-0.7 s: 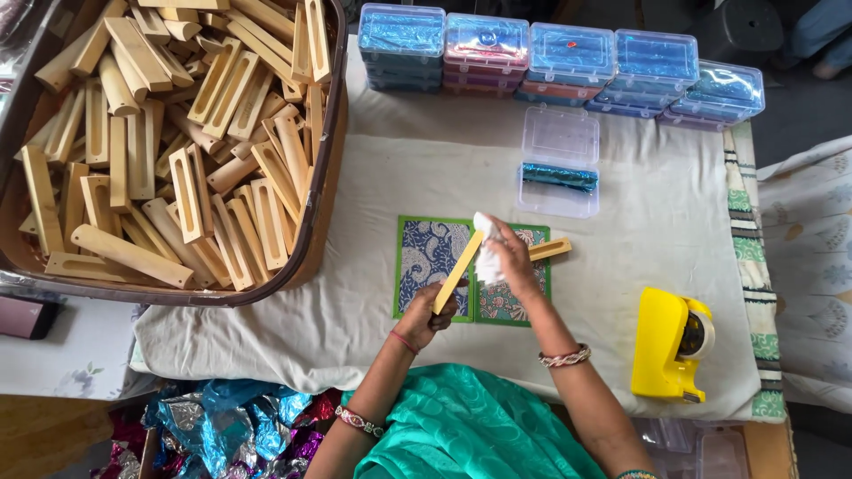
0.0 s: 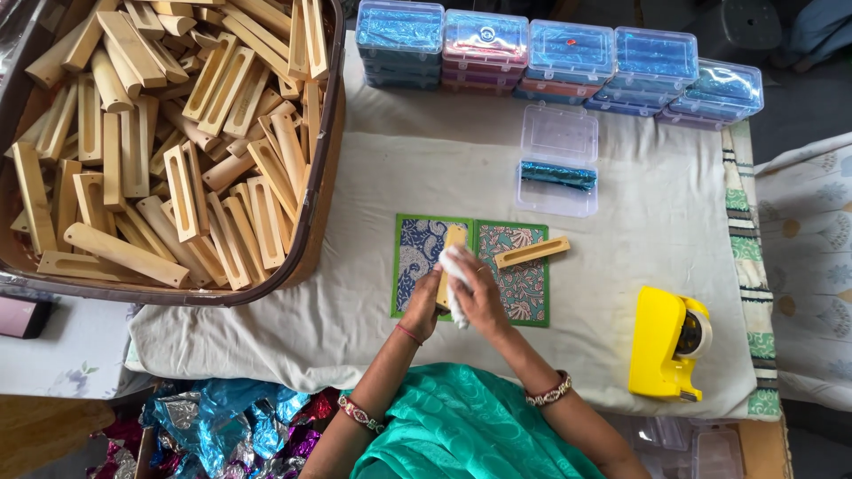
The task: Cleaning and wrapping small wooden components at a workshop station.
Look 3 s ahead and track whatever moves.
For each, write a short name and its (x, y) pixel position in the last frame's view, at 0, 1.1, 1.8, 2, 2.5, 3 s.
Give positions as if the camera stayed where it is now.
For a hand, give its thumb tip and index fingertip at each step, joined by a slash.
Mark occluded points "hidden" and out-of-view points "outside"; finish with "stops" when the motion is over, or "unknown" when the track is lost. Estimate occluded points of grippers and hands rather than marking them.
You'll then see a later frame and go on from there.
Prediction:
slotted wooden holder: (451, 265) (444, 269) (461, 284) (455, 279) (441, 273) (437, 272)
white wiping cloth: (455, 279) (457, 283) (485, 255) (484, 258) (444, 314) (465, 265)
left hand: (439, 262)/(456, 272) (435, 264)/(450, 270) (451, 278)/(462, 293) (444, 270)/(458, 287) (422, 258)/(448, 273) (430, 260)/(444, 271)
right hand: (454, 276)/(453, 251) (468, 298)/(457, 282) (493, 252)/(478, 236) (487, 263)/(478, 236) (459, 331)/(438, 315) (474, 280)/(462, 265)

